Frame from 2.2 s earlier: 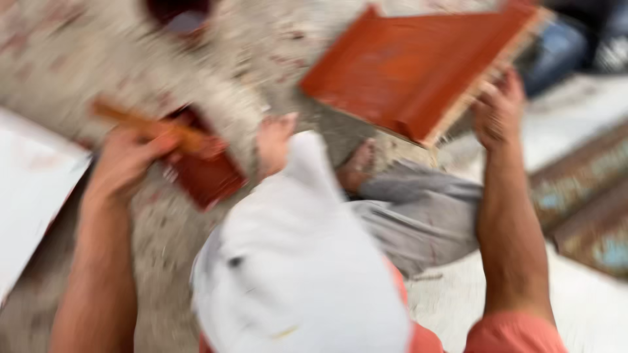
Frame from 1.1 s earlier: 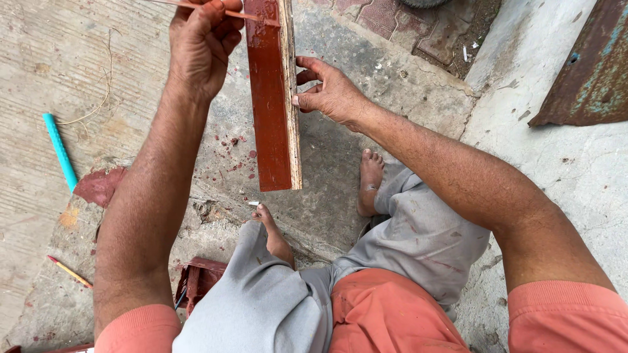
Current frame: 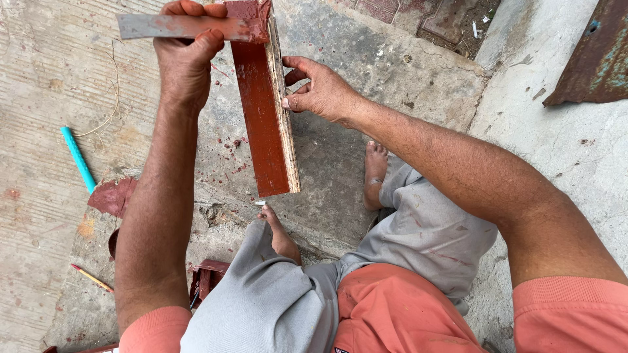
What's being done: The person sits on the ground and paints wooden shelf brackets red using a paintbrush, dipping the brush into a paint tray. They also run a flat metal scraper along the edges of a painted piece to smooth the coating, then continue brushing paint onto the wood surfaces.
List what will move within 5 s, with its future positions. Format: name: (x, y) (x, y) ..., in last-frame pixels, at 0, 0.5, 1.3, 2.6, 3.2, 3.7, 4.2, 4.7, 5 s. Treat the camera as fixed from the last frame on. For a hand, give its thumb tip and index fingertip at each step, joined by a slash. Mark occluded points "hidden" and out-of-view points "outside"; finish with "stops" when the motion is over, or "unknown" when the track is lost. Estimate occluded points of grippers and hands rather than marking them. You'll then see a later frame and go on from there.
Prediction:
red-painted wooden shelf panel: (265, 98) (265, 108) (255, 101) (245, 112) (244, 104) (243, 102) (244, 122) (244, 122) (241, 114)
flat metal scraper: (191, 27) (214, 86) (225, 145) (240, 81) (228, 5) (227, 2) (233, 108) (240, 97) (199, 39)
left hand: (224, 30)/(202, 9) (236, 95)/(213, 71) (242, 155)/(224, 139) (246, 70)/(247, 65) outside (222, 4)/outside (233, 89)/(238, 82) (239, 82)/(244, 72) (213, 41)/(213, 28)
right hand: (284, 103)/(281, 60) (289, 114)/(283, 70) (292, 108)/(272, 73) (271, 185)/(269, 115) (269, 182)/(269, 112) (267, 184)/(266, 114) (264, 189)/(263, 119) (264, 191)/(264, 120) (265, 194)/(264, 124)

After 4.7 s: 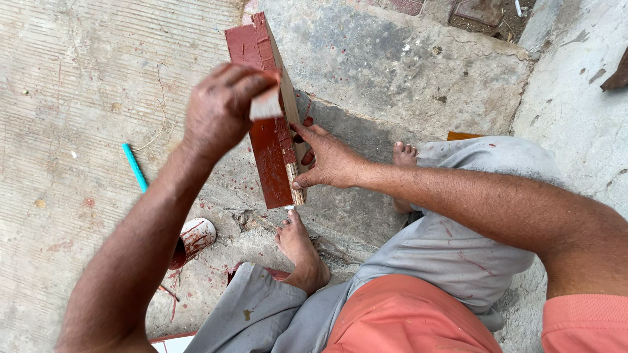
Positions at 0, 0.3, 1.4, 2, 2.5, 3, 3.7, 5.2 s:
flat metal scraper: (267, 98) (225, 46) (247, 100) (234, 88) (255, 129) (258, 105) (243, 101) (243, 121)
left hand: (265, 84)/(269, 72) (239, 46)/(238, 34) (237, 87)/(242, 65) (237, 79)/(238, 55) (244, 104)/(257, 90) (245, 88)/(258, 74) (239, 95)/(247, 73) (252, 118)/(256, 94)
right hand: (296, 189)/(292, 119) (297, 193)/(293, 124) (295, 204)/(291, 137) (296, 203)/(292, 136) (296, 202)/(291, 136) (295, 200)/(289, 134) (293, 201)/(289, 136) (289, 197)/(284, 135)

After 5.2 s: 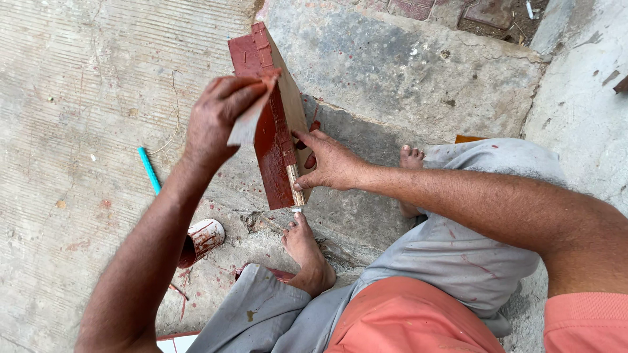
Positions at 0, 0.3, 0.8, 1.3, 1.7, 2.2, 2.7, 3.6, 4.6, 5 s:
red-painted wooden shelf panel: (276, 118) (281, 117) (276, 115) (275, 114) (271, 93) (250, 115) (245, 125) (235, 139) (243, 132) (244, 130)
flat metal scraper: (252, 111) (265, 110) (253, 89) (250, 110) (281, 135) (174, 61) (180, 83) (176, 151) (218, 141) (181, 97)
left hand: (261, 108)/(266, 83) (260, 106)/(272, 87) (250, 100)/(263, 71) (250, 116)/(262, 90) (268, 124)/(282, 109) (191, 59)/(193, 52) (188, 76)/(188, 65) (181, 144)/(177, 122) (203, 132)/(210, 117) (171, 95)/(179, 84)
right hand: (297, 190)/(293, 128) (296, 188)/(293, 127) (297, 187)/(294, 126) (294, 188)/(292, 127) (290, 189)/(293, 129) (258, 206)/(227, 199) (265, 216)/(239, 208) (294, 196)/(277, 195) (298, 190)/(280, 188) (300, 187)/(281, 185)

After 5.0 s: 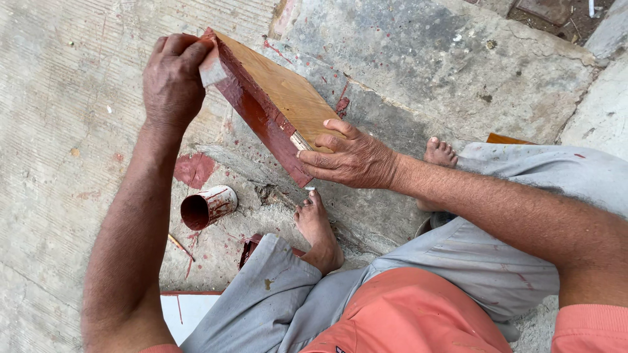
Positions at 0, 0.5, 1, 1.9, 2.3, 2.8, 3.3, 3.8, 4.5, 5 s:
red-painted wooden shelf panel: (275, 104) (277, 103) (280, 103) (277, 97) (279, 91) (289, 86) (289, 82) (284, 76) (280, 80) (278, 80)
flat metal scraper: (211, 62) (229, 92) (257, 111) (277, 150) (247, 94) (254, 64) (274, 69) (293, 140) (312, 148) (349, 180)
left hand: (201, 58)/(211, 47) (227, 84)/(238, 74) (248, 114)/(258, 95) (265, 133)/(277, 110) (250, 86)/(251, 71) (260, 67)/(262, 53) (284, 75)/(291, 68) (303, 138)/(311, 111) (316, 140)/(331, 117) (324, 166)/(342, 141)
right hand: (327, 172)/(308, 167) (327, 171)/(308, 166) (328, 172)/(311, 167) (339, 162)/(320, 157) (337, 162)/(322, 148) (335, 171)/(360, 104) (320, 162)/(349, 107) (319, 163)/(349, 109) (318, 165)/(345, 116) (343, 141)/(347, 108)

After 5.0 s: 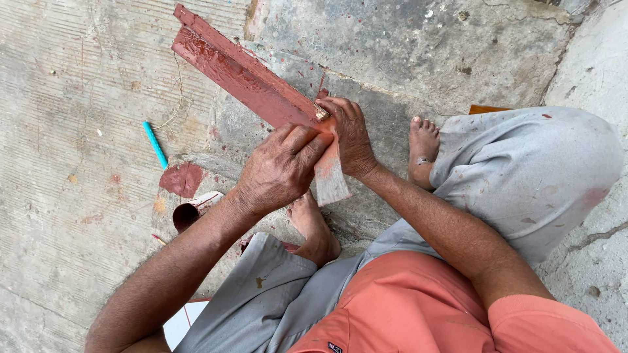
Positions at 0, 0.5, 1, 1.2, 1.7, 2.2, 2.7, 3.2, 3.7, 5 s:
red-painted wooden shelf panel: (248, 76) (248, 75) (249, 76) (248, 73) (247, 74) (254, 68) (294, 68) (300, 61) (295, 54) (271, 61)
flat metal scraper: (329, 167) (328, 175) (329, 174) (270, 128) (323, 167) (291, 146) (177, 178) (255, 258) (205, 252) (205, 252)
red-handled paintbrush: hidden hidden hidden hidden hidden hidden hidden hidden (259, 250) (234, 256)
left hand: (303, 156)/(316, 128) (303, 163)/(319, 135) (317, 174)/(336, 147) (285, 119)/(288, 95) (304, 157)/(317, 125) (295, 142)/(299, 114) (194, 178)/(188, 173) (254, 256)/(259, 253) (219, 253)/(217, 250) (215, 261)/(210, 266)
right hand: (322, 130)/(320, 96) (316, 131)/(321, 95) (318, 125)/(322, 103) (300, 157)/(318, 100) (304, 145)/(317, 99) (305, 142)/(325, 90) (335, 121)/(355, 68) (354, 77)/(370, 16) (351, 63)/outside (318, 121)/(334, 65)

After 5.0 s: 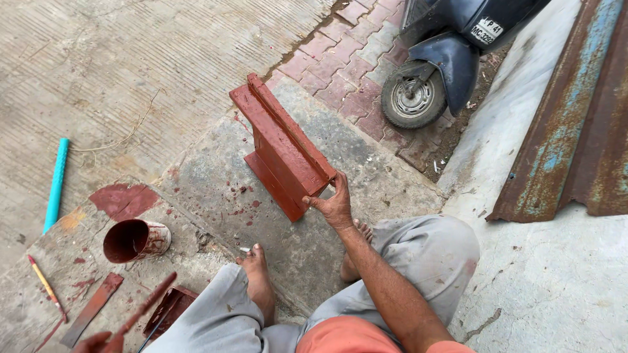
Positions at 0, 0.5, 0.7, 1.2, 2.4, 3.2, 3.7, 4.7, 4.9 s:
red-painted wooden shelf panel: (283, 147) (281, 152) (285, 151) (289, 157) (287, 159) (292, 165) (289, 158) stops
red-handled paintbrush: (132, 320) (88, 245) (92, 235) (110, 271) (72, 259) (260, 150) (229, 139) (217, 129) (244, 123)
left hand: (102, 323)/(88, 329) (83, 247)/(72, 251) (93, 242)/(84, 243) (123, 272)/(104, 276) (40, 281)/(38, 289) (243, 154)/(243, 153) (233, 140)/(229, 141) (221, 116)/(223, 127) (231, 126)/(228, 128)
right hand: (300, 199)/(322, 167) (305, 203)/(327, 173) (307, 204)/(331, 174) (308, 205)/(332, 175) (301, 210)/(323, 177) (308, 209)/(331, 176) (312, 207)/(334, 175) stops

